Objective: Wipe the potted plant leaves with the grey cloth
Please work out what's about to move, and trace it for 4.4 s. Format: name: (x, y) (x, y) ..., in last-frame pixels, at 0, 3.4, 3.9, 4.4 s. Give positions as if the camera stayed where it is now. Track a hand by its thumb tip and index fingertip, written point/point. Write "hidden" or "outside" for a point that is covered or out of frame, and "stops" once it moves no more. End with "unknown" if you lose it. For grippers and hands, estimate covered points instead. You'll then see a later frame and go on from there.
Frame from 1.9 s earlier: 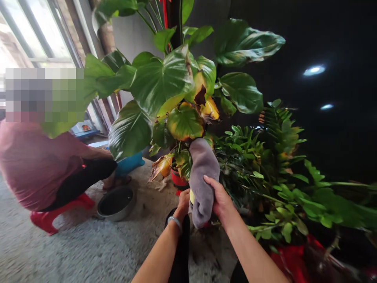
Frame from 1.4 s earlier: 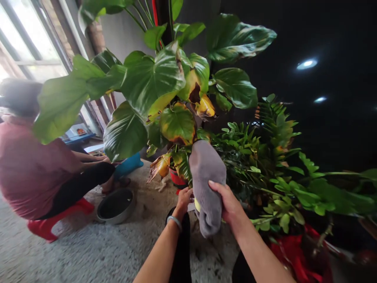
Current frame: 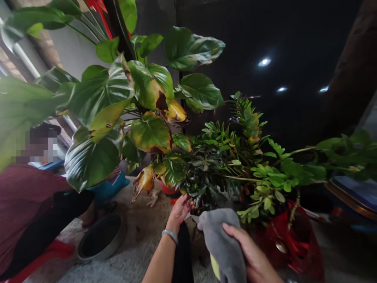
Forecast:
grey cloth: hidden (203, 201) (195, 224) (244, 220)

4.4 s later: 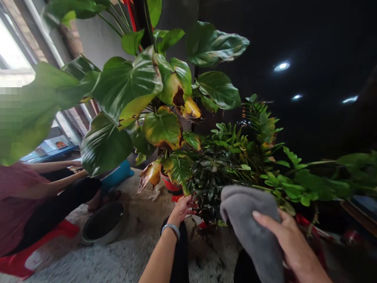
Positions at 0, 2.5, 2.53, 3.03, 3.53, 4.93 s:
grey cloth: (253, 228) (197, 225) (198, 229) (217, 233) (225, 248) (263, 208)
left hand: (193, 195)/(194, 196) (192, 193)/(193, 193) (192, 194)/(192, 193) (199, 223)/(196, 200) (219, 234)/(215, 226) (184, 188)/(185, 183)
right hand: (252, 213)/(250, 211) (196, 209)/(197, 207) (198, 213)/(198, 210) (224, 252)/(218, 244) (230, 246)/(226, 223) (263, 192)/(256, 191)

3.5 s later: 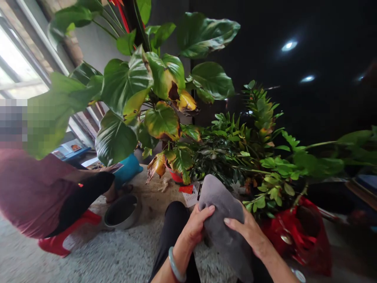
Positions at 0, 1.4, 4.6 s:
grey cloth: (223, 220) (256, 185) (198, 181)
left hand: (216, 208)/(215, 204) (188, 176)/(188, 172) (190, 174)/(191, 180)
right hand: (227, 218)/(224, 202) (256, 171)/(251, 172) (200, 175)/(200, 175)

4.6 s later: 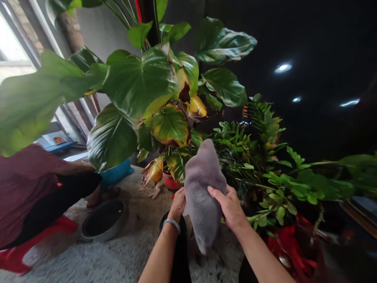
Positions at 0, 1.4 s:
grey cloth: (204, 195) (236, 237)
right hand: (208, 189)/(207, 188) (244, 217)/(241, 220)

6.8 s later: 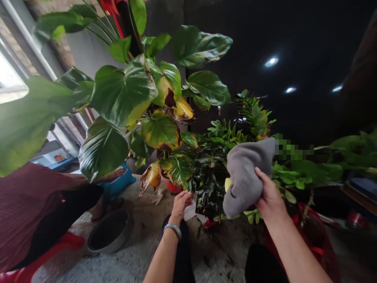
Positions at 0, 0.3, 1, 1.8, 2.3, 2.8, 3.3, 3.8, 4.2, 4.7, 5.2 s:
grey cloth: (247, 176) (230, 242) (241, 200) (204, 218) (197, 211) (194, 209) (215, 240) (222, 252) (226, 228) (228, 254) (221, 234)
left hand: (193, 192)/(189, 194) (192, 191)/(189, 194) (192, 191)/(189, 195) (191, 191)/(188, 196) (186, 190)/(186, 196) (186, 193)/(185, 197) (207, 244)/(208, 220) (223, 257)/(221, 237) (227, 225)/(224, 208) (230, 241)/(228, 228) (219, 228)/(223, 210)
right hand: (250, 171)/(250, 171) (236, 213)/(233, 215) (246, 183)/(244, 182) (207, 203)/(207, 203) (197, 197)/(199, 197) (195, 194)/(195, 195) (219, 223)/(216, 224) (246, 195)/(244, 196) (245, 187)/(238, 187) (256, 188)/(246, 189) (261, 189)/(248, 188)

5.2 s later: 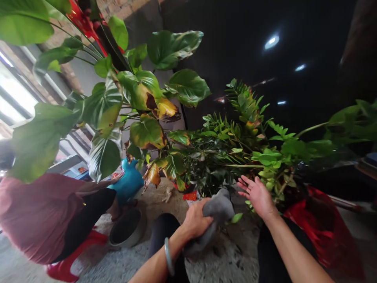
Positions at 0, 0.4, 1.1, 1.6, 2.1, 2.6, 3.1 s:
grey cloth: (213, 220) (212, 205) (212, 212) (220, 220) (222, 218) (215, 213) (218, 228)
left hand: (210, 215)/(215, 199) (213, 207)/(214, 195) (211, 202)/(212, 194) (220, 208)/(220, 193) (222, 205)/(223, 195) (209, 206)/(212, 191) (210, 223)/(212, 206)

